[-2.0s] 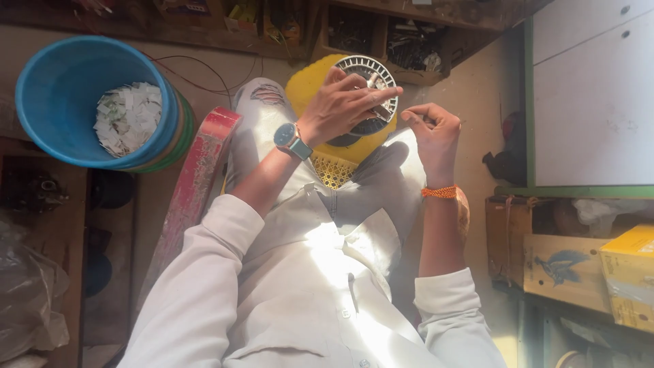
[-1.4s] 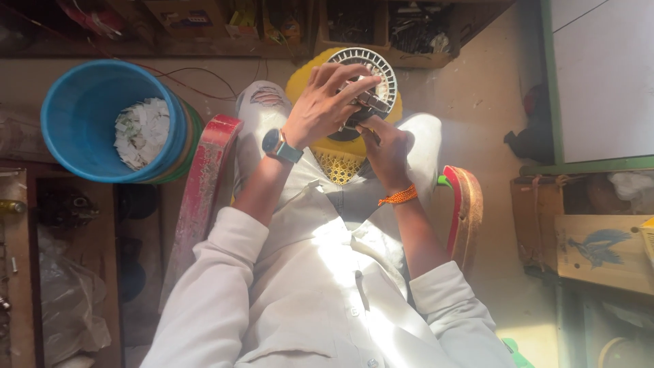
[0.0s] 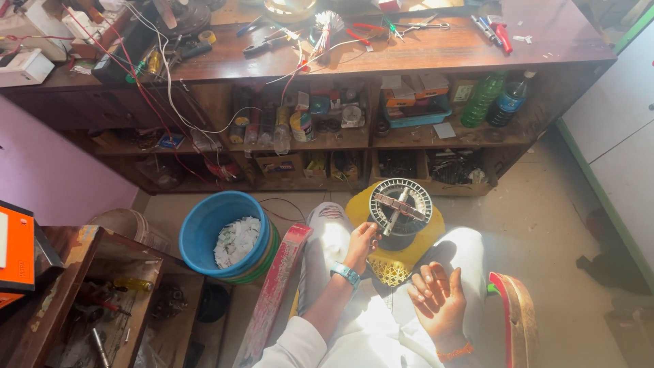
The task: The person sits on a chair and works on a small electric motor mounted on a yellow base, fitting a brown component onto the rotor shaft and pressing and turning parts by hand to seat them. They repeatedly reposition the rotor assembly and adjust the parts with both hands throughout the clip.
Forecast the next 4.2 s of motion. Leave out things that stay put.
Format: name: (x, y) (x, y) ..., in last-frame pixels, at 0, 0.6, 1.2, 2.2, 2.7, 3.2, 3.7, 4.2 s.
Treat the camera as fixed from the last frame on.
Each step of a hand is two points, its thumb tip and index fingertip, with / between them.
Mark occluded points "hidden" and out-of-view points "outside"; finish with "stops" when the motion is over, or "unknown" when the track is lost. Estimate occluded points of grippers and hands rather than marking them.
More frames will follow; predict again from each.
left hand: (379, 219)/(383, 225) (379, 220)/(383, 224) (361, 215)/(366, 216) unknown
right hand: (460, 268)/(434, 268) (396, 279)/(388, 284) (401, 274)/(389, 283) (623, 328)/(623, 309) unknown

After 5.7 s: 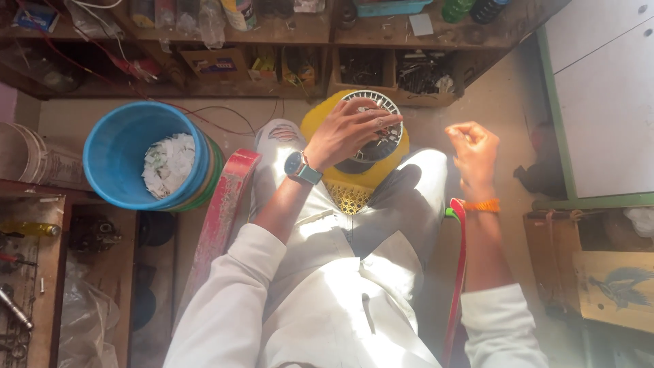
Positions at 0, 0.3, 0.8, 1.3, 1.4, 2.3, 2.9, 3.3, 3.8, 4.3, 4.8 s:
left hand: (377, 138)/(399, 115) (378, 136)/(399, 104) (371, 147)/(384, 134) (374, 148)/(384, 131) (374, 148)/(384, 131) (374, 148)/(384, 129) (364, 163)/(366, 158) (369, 140)/(367, 138) (381, 144)/(387, 123) (378, 148)/(384, 128) (374, 154)/(367, 148)
right hand: (445, 127)/(443, 128) (444, 147)/(443, 148) (440, 157)/(435, 155) (400, 170)/(396, 169) (412, 160)/(406, 161) (367, 181)/(365, 177) (376, 173)/(375, 168) (386, 111)/(389, 109) (406, 129)/(407, 129) (386, 153)/(384, 147) (379, 162)/(381, 157)

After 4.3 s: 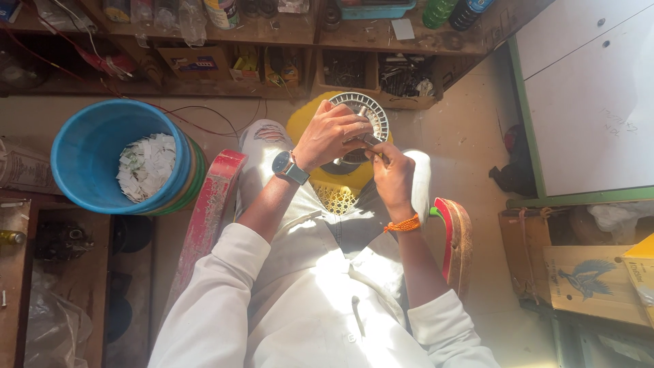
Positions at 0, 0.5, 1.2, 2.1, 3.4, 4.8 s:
left hand: (365, 149)/(370, 130) (361, 155)/(354, 150) (360, 139)/(354, 141) (362, 145)/(372, 126) (365, 143)/(367, 130) (353, 142)/(349, 142)
right hand: (373, 154)/(370, 149) (367, 163)/(368, 159) (368, 117)/(371, 114) (369, 153)/(372, 150) (380, 125)/(382, 124) (376, 127)/(379, 126)

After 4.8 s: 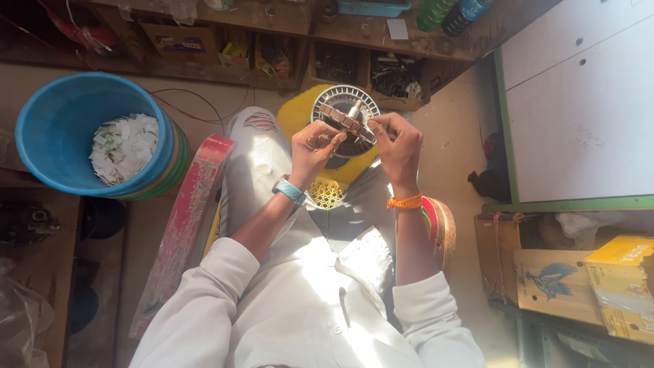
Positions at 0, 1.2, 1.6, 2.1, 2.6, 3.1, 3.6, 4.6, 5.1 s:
left hand: (344, 137)/(340, 137) (359, 139)/(378, 107) (357, 141)/(368, 121) (355, 142)/(363, 122) (348, 142)/(363, 130) (345, 151)/(342, 145) (344, 134)/(338, 133) (355, 141)/(364, 125) (350, 149)/(348, 143)
right hand: (368, 124)/(371, 123) (390, 154)/(390, 148) (366, 163)/(366, 154) (370, 163)/(369, 153) (354, 168)/(350, 154) (355, 165)/(355, 157) (362, 114)/(364, 111) (357, 150)/(361, 147) (357, 155)/(358, 150)

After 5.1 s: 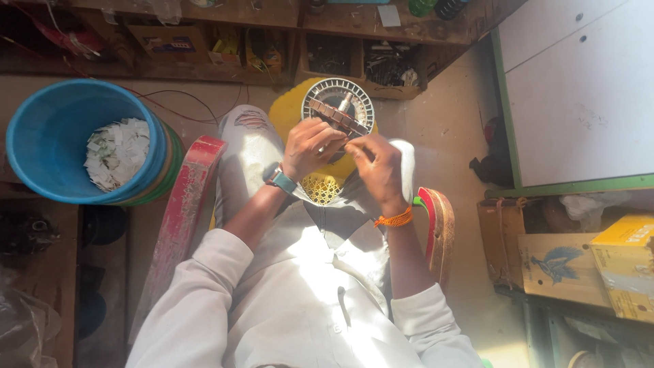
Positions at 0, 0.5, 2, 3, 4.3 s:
left hand: (344, 143)/(341, 137) (342, 129)/(336, 123) (350, 132)/(344, 129) (344, 125)/(340, 122) (343, 140)/(355, 124)
right hand: (350, 148)/(351, 144) (367, 116)/(371, 114) (402, 118)/(402, 114) (358, 100)/(358, 101) (347, 145)/(350, 142)

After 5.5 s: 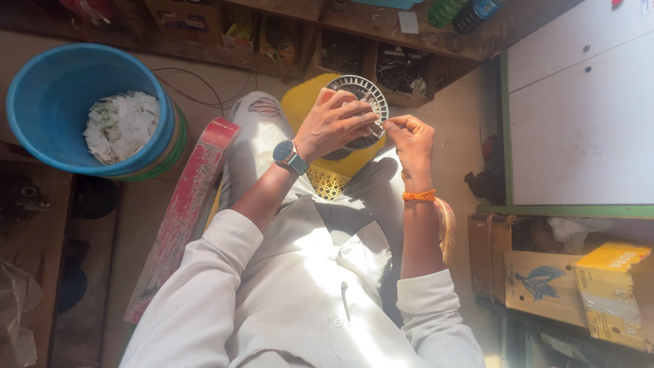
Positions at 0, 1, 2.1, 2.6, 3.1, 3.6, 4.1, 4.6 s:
left hand: (367, 134)/(376, 114) (357, 131)/(350, 129) (368, 128)/(375, 111) (357, 134)/(372, 121) (353, 129)/(348, 128) (357, 129)/(357, 117) (366, 133)/(373, 110) (352, 142)/(366, 137)
right hand: (384, 124)/(384, 121) (371, 141)/(373, 137) (388, 130)/(389, 129) (360, 141)/(363, 137) (371, 125)/(373, 123) (377, 115)/(378, 115) (375, 138)/(377, 139) (360, 146)/(361, 144)

